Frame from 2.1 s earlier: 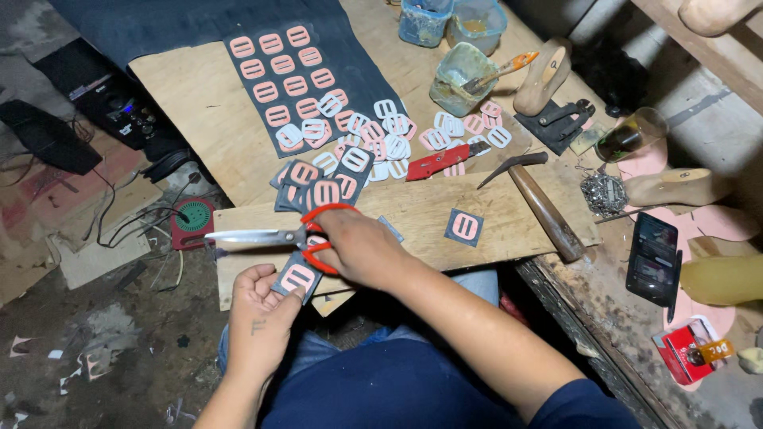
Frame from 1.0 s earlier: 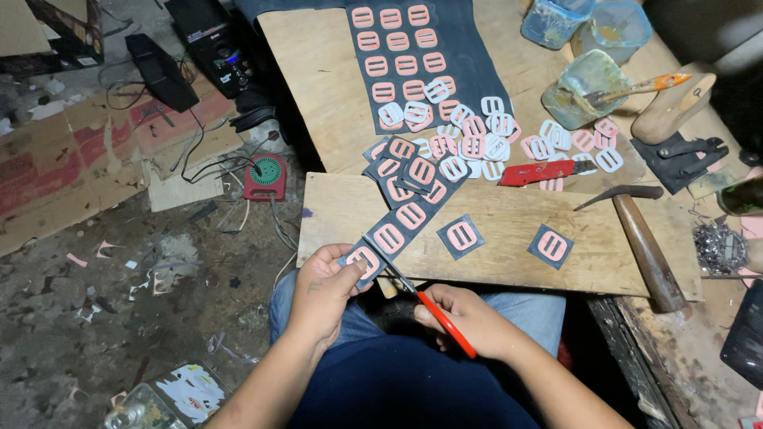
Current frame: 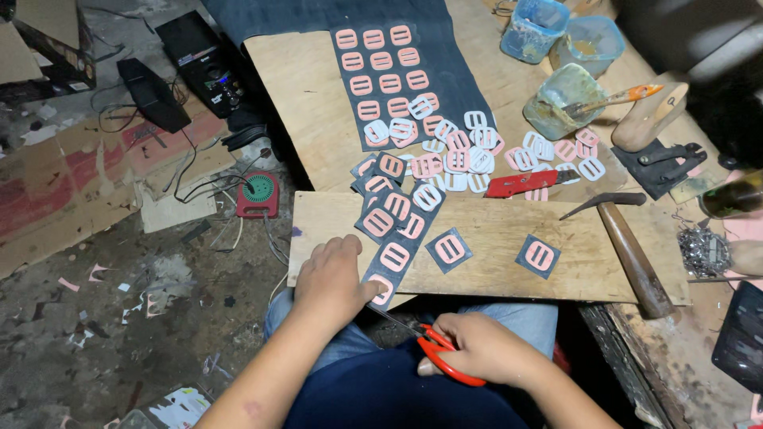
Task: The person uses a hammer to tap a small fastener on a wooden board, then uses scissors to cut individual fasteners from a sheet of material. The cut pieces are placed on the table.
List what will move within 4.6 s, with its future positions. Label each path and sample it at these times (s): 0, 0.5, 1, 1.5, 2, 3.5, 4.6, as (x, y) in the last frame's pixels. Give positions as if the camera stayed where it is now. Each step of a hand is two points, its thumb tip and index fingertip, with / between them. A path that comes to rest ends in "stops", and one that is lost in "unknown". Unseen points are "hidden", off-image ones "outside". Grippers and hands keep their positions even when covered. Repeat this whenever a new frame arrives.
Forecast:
red-handled scissors: (424, 338) (460, 361) (469, 343) (449, 330) (437, 323) (460, 327) (460, 316)
dark strip with pink buckles: (403, 242) (397, 241) (412, 250) (413, 252) (412, 253) (421, 246) (433, 243)
dark square with pink buckle: hidden hidden hidden (379, 291) (377, 292) (365, 229) (365, 229)
dark square with pink buckle: hidden hidden hidden hidden hidden (392, 266) (387, 228)
left hand: (382, 289)/(356, 253) (381, 284)/(373, 252) (383, 297)/(379, 323) (382, 294)/(383, 282) (381, 296)/(384, 284) (386, 276)/(390, 251) (368, 232)/(371, 217)
right hand: (424, 373)/(453, 351) (491, 404)/(484, 377) (478, 366)/(463, 361) (448, 352)/(439, 345) (436, 339)/(431, 341) (469, 342)/(453, 345) (459, 329)/(454, 334)

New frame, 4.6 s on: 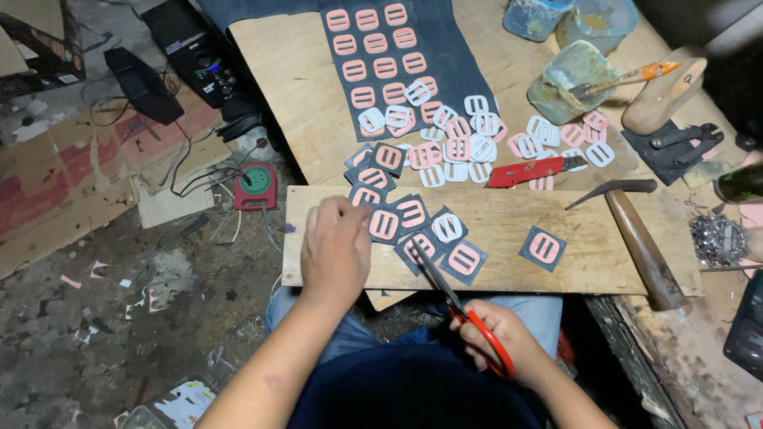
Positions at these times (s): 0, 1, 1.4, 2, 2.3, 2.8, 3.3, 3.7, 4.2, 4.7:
red-handled scissors: (461, 312) (508, 285) (463, 316) (450, 310) (452, 309) (456, 323) (474, 334) (464, 336) (476, 347) (488, 356)
dark strip with pink buckles: (432, 240) (442, 228) (414, 232) (426, 247) stops
dark square with pink buckle: hidden hidden hidden (399, 261) (398, 260) (389, 250) (403, 271) (420, 301) (425, 310) (426, 319)
white buckle: (447, 228) (466, 231) (458, 250) stops
left hand: (362, 229)/(365, 214) (423, 244)/(411, 211) (399, 238)/(399, 221) (399, 259)/(397, 241) (397, 260)/(396, 243) (385, 246)/(386, 231) (403, 270)/(401, 239) (423, 297)/(414, 262) (423, 309)/(416, 267) (432, 319)/(435, 296)
right hand: (460, 327)/(455, 330) (500, 302)/(483, 287) (473, 334)/(449, 333) (450, 323)/(440, 327) (453, 321)/(444, 330) (470, 329)/(444, 343) (470, 357)/(456, 336) (456, 358)/(445, 335) (476, 368)/(456, 353) (489, 384)/(470, 363)

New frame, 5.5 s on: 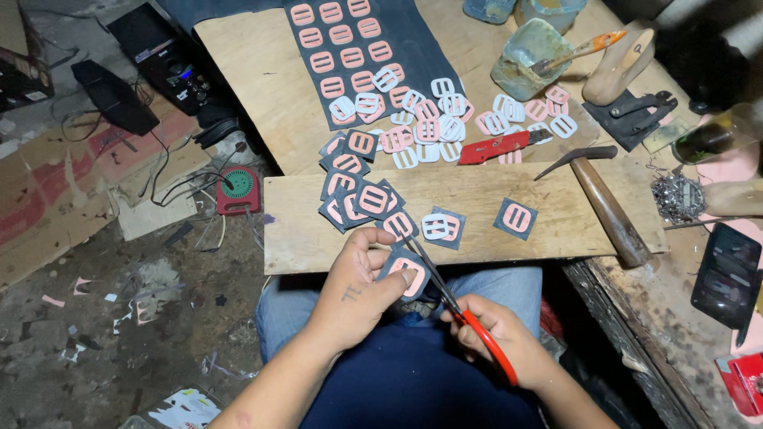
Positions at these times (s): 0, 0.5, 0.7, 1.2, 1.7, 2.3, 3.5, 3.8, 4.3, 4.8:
red-handled scissors: (460, 312) (465, 313) (458, 314) (448, 301) (452, 305) (446, 305) (467, 228) (445, 196) (460, 203) (409, 216)
dark strip with pink buckles: (398, 225) (398, 225) (398, 225) (398, 225) (398, 225) (398, 225) (398, 225) (398, 225) (396, 232) (393, 240)
dark square with pink buckle: (407, 276) (400, 269) (391, 259) (402, 269) (397, 275) (391, 267) (395, 271) (409, 146) stops
left hand: (410, 275)/(396, 241) (402, 266)/(392, 240) (394, 254)/(395, 244) (408, 266)/(417, 260) (403, 272)/(413, 271) (398, 258)/(402, 252) (398, 268)/(398, 252) (393, 173)/(388, 157) (416, 251)/(414, 229) (389, 261)/(391, 243)
right hand: (457, 329)/(446, 322) (462, 332)/(458, 330) (456, 333)/(446, 324) (441, 319)/(429, 305) (448, 324)/(440, 316) (440, 323)/(437, 317) (470, 254)/(483, 231) (450, 230)/(463, 200) (462, 235)/(479, 202) (423, 237)/(428, 210)

